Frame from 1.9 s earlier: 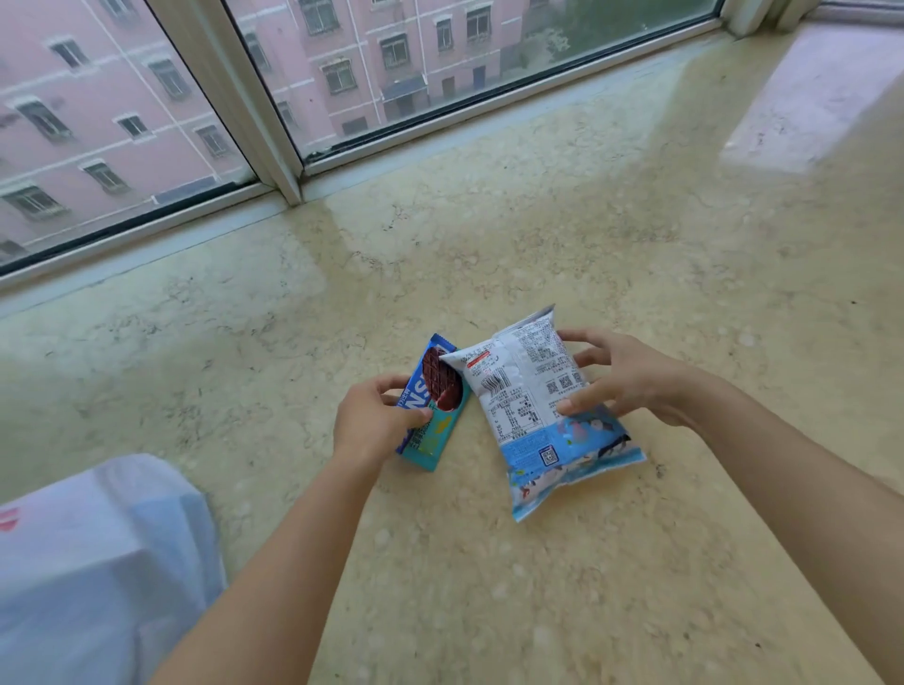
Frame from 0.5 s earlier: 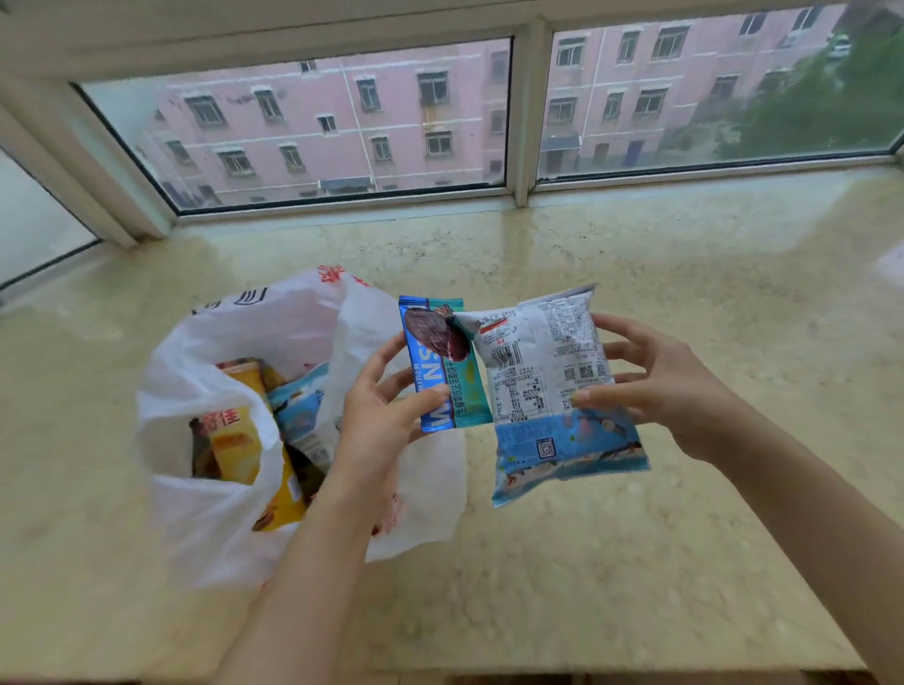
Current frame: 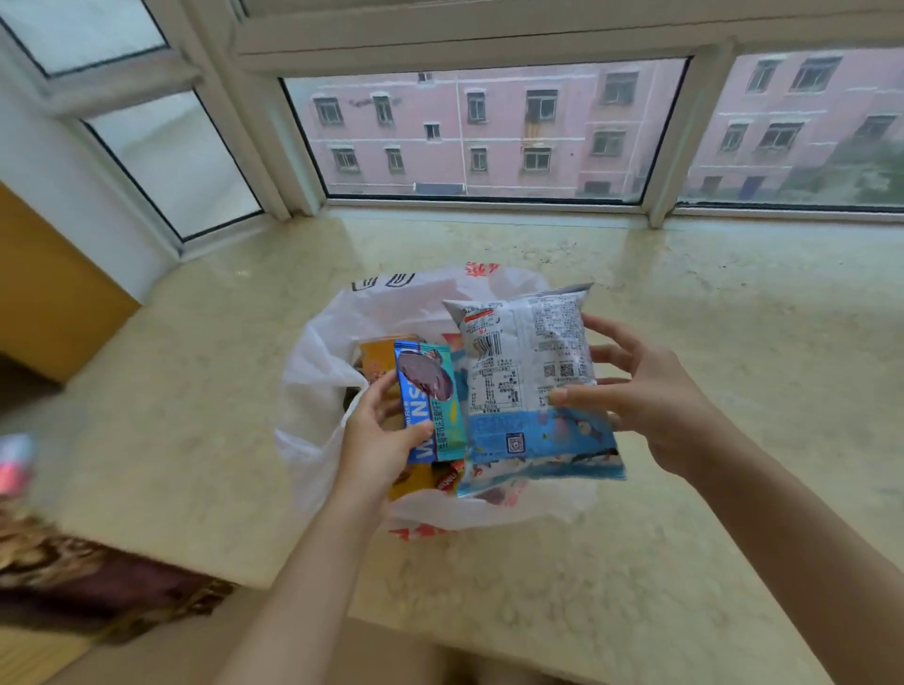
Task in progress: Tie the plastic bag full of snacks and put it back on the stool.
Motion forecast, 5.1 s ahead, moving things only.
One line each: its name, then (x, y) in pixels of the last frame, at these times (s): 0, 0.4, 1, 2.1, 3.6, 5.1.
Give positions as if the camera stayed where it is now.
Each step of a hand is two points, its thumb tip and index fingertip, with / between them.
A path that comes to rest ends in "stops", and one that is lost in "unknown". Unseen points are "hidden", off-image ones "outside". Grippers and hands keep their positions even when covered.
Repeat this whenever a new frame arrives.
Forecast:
blue and teal cookie box: (431, 401) (434, 487) (434, 487) (434, 487) hidden hidden
white and blue snack packet: (531, 388) (452, 375) (463, 402) (471, 402) (487, 316) (442, 338)
white plastic shopping bag: (431, 403) (431, 403) (431, 403) (465, 409) (494, 413) (477, 419)
left hand: (428, 427)/(401, 367) (380, 414)/(353, 352) (478, 432)/(465, 364) (434, 436)/(422, 347) (413, 229)/(442, 207) (268, 285)/(233, 205)
right hand: (552, 405)/(566, 316) (461, 391)/(485, 309) (474, 430)/(481, 342) (573, 334)/(565, 351) (550, 175)/(521, 201) (428, 185)/(422, 225)

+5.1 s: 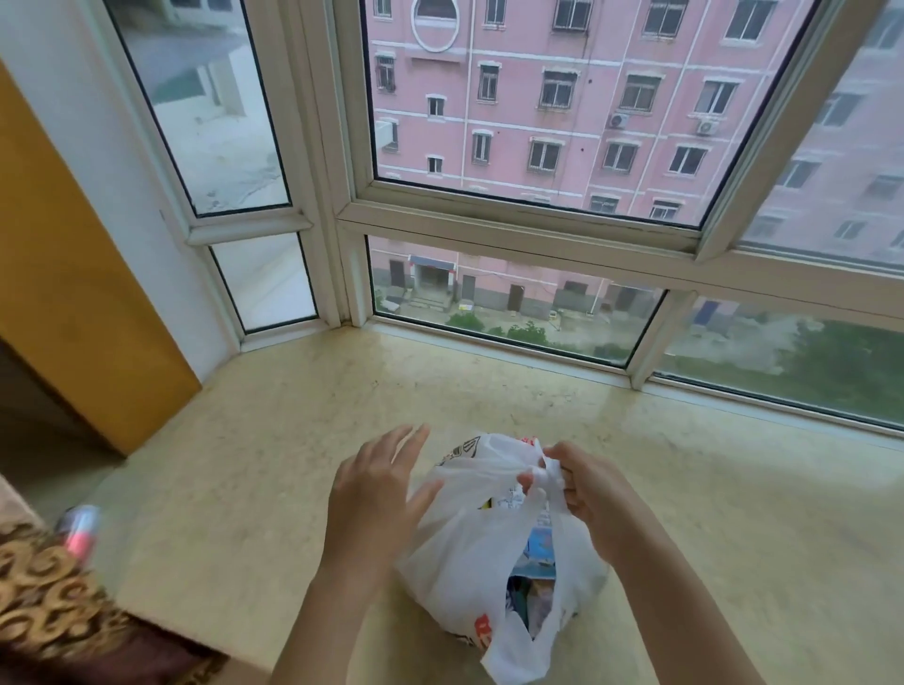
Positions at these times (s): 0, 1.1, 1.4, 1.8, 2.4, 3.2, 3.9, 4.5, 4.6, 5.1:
white and blue snack packet: (534, 537) outside hidden hidden hidden hidden hidden hidden hidden hidden
white plastic shopping bag: (501, 551) outside hidden hidden hidden hidden hidden hidden hidden hidden
left hand: (435, 488)/(420, 434) outside unknown
right hand: (541, 455)/(531, 469) outside unknown

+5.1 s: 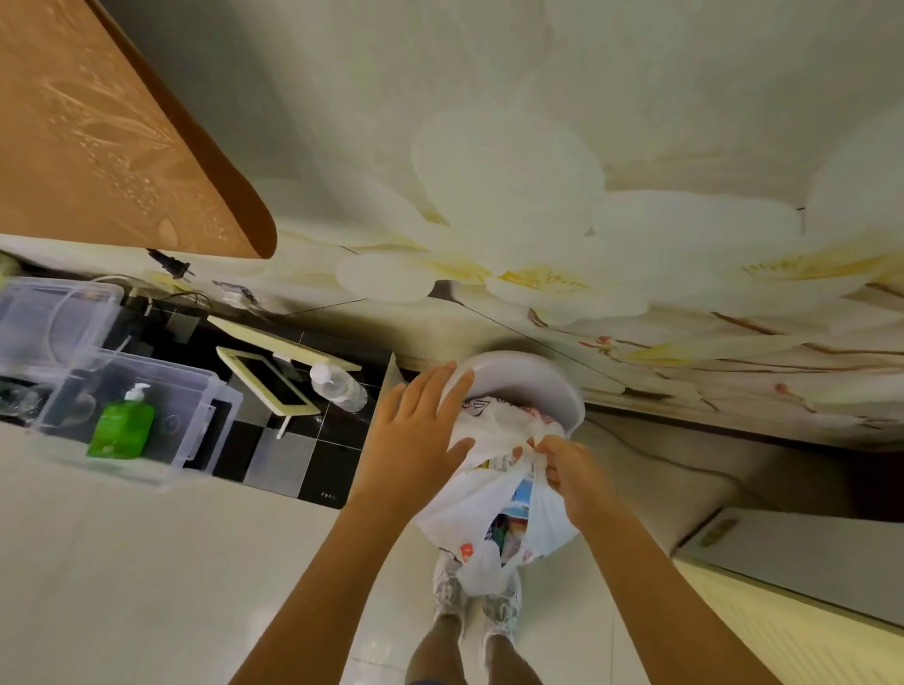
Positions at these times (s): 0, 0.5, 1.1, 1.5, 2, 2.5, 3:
white and blue snack packet: (518, 497) (534, 524) (548, 557) (548, 578) (529, 553) stops
white plastic shopping bag: (494, 490) (506, 502) (516, 517) (517, 524) (514, 525) (509, 504) (511, 498)
left hand: (474, 441)/(461, 371) (475, 481)/(465, 418) (485, 512)/(474, 452) (487, 529)/(476, 467) (479, 539)/(465, 478) (475, 520)/(464, 460) (475, 499)/(465, 439)
right hand: (528, 448)/(526, 446) (527, 460)/(527, 462) (535, 484)/(538, 489) (542, 499)/(544, 504) (494, 512)/(512, 519) (514, 447)/(522, 457) (524, 443)/(532, 452)

